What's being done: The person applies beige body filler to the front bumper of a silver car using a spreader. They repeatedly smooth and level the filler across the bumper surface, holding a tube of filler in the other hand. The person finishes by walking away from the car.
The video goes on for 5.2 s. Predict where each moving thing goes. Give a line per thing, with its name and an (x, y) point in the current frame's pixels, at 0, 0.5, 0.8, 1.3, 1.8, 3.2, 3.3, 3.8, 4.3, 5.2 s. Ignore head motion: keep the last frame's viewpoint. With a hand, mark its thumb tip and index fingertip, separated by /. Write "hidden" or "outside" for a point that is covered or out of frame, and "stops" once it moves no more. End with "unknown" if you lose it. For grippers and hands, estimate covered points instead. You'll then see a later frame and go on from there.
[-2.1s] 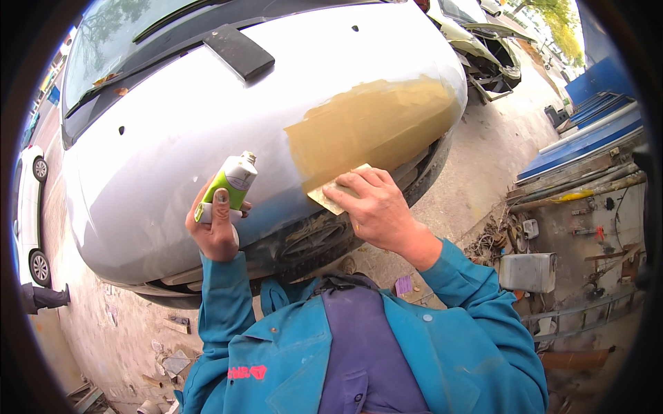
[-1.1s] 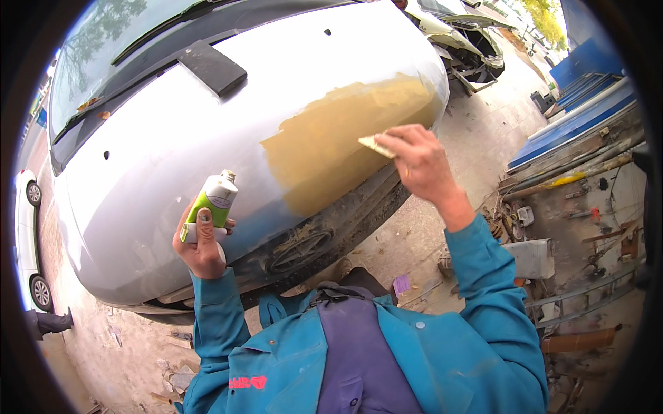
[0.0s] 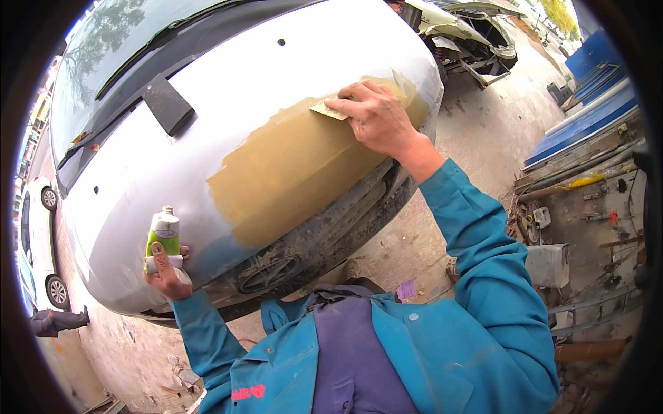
flat beige filler spreader: (334, 109) (360, 130) (333, 116) (369, 110) (393, 139) (410, 122) (410, 115) (397, 120) (408, 86) (414, 84)
right hand: (356, 114)/(333, 102) (375, 138)/(356, 128) (352, 120)/(331, 108) (387, 116)/(366, 102) (404, 142)/(384, 129) (420, 124)/(405, 112) (421, 120)/(406, 108) (412, 127)/(394, 113) (422, 95)/(415, 85) (414, 90)/(416, 86)

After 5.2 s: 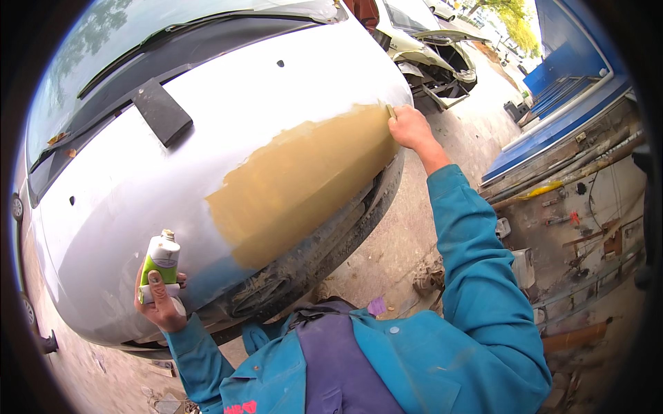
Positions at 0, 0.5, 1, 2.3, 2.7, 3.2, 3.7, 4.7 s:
flat beige filler spreader: (392, 112) (386, 105) (385, 117) (328, 200) (330, 172) (322, 189) (321, 215) (296, 212)
right hand: (392, 117)/(393, 113) (385, 109)/(385, 108) (387, 123)/(385, 122) (339, 215)/(317, 199) (346, 186)/(326, 172) (343, 201)/(319, 190) (337, 225)/(314, 214) (313, 224)/(287, 211)

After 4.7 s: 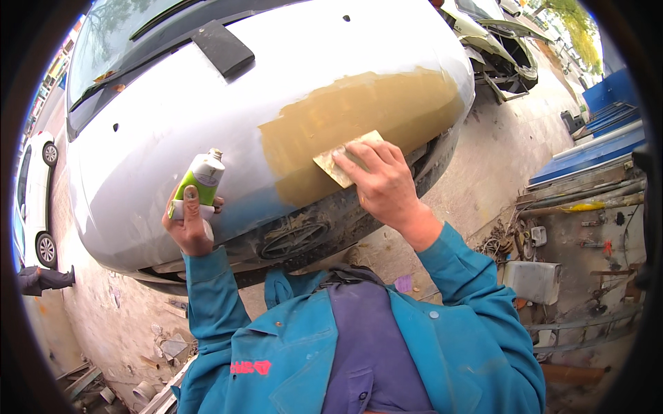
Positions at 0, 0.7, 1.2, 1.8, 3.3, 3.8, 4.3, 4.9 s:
green and white filler tube: (200, 182) (202, 183) (199, 184) (191, 182) (373, 209) (206, 195) (189, 202) (191, 204)
flat beige filler spreader: (347, 158) (337, 155) (310, 120) (377, 96) (428, 202) (418, 131) (425, 155) (431, 154)
left hand: (186, 188)/(191, 174) (191, 189)/(192, 172) (187, 190)/(192, 174) (177, 186)/(186, 179) (370, 206)/(364, 193) (191, 200)/(199, 192) (176, 208)/(185, 201) (177, 209)/(186, 201)
right hand: (362, 173)/(339, 155) (353, 170)/(328, 152) (331, 128)/(313, 114) (392, 101)/(378, 89) (432, 211)/(424, 197) (425, 145)/(411, 129) (431, 167)/(418, 155) (435, 164)/(424, 152)

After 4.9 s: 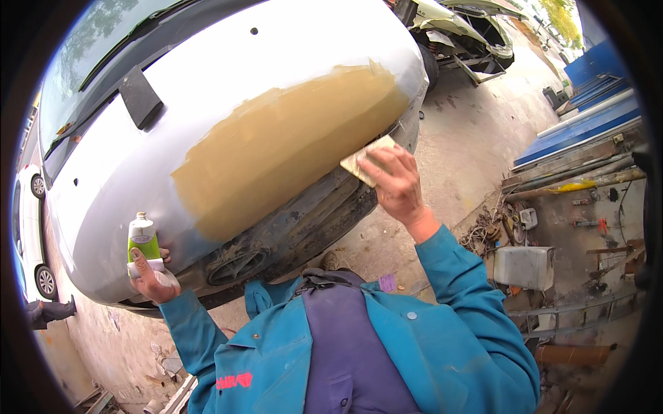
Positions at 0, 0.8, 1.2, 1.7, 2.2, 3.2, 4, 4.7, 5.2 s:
flat beige filler spreader: (369, 160) (384, 118) (384, 147) (356, 157) (337, 145) (331, 188) (341, 153) (316, 172) (319, 206)
right hand: (377, 171)/(359, 160) (396, 132)/(375, 116) (395, 159)/(374, 145) (368, 170)/(345, 157) (351, 159)/(327, 146) (343, 202)/(320, 189) (355, 166)/(331, 152) (328, 187)/(306, 176) (328, 215)/(306, 202)

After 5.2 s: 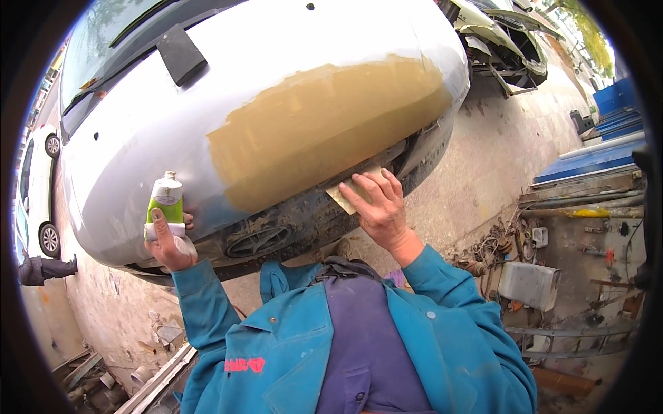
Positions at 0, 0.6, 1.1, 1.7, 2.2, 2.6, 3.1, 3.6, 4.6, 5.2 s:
green and white filler tube: (166, 203) (167, 203) (167, 202) (168, 202) (170, 202) (171, 202) (171, 201) (173, 203) (232, 225) (307, 227)
flat beige filler spreader: (353, 189) (354, 173) (317, 161) (325, 161) (328, 195) (303, 184) (301, 170) (307, 191) (430, 113) (432, 145)
left hand: (152, 211)/(163, 200) (153, 210)/(164, 199) (153, 208)/(165, 199) (154, 209)/(166, 198) (157, 208)/(171, 199) (158, 207)/(172, 197) (158, 206)/(172, 196) (158, 211)/(172, 199) (210, 235)/(221, 213) (294, 232)/(293, 212)
right hand: (361, 201)/(342, 184) (365, 188)/(342, 171) (327, 177)/(303, 161) (337, 178)/(313, 162) (341, 211)/(316, 194) (315, 200)/(289, 184) (315, 188)/(290, 171) (316, 209)/(295, 191) (434, 128)/(424, 114) (439, 154)/(428, 139)

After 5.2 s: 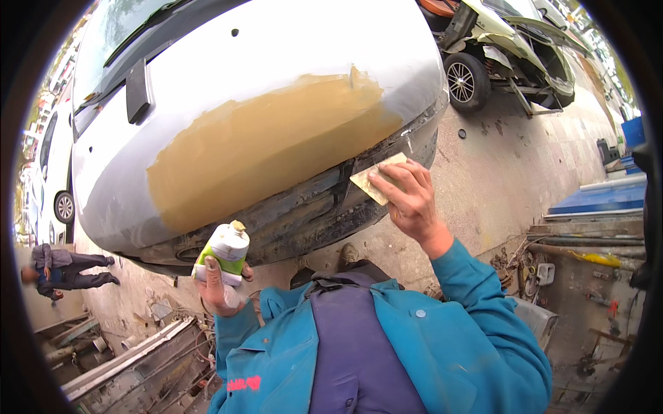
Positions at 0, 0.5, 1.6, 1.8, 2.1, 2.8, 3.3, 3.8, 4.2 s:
green and white filler tube: (223, 254) (250, 274) (245, 374) (261, 397) (269, 396) (244, 374) (209, 364) (209, 359) (207, 357)
flat beige filler spreader: (378, 177) (373, 118) (288, 285) (264, 296) (257, 276) (198, 204) (215, 207) (217, 220) (202, 193)
left hand: (202, 259)/(218, 237) (231, 278)/(245, 258) (239, 385)/(242, 367) (257, 407)/(256, 393) (263, 406)/(262, 392) (235, 383)/(238, 369) (200, 372)/(204, 359) (199, 367)/(203, 355) (197, 363)/(200, 352)
right hand: (389, 188)/(370, 171) (389, 131)/(376, 109) (285, 273)/(275, 272) (257, 287)/(252, 288) (249, 270)/(245, 266) (209, 216)/(184, 209) (228, 217)/(202, 212) (225, 224)/(203, 217) (211, 208)/(188, 198)

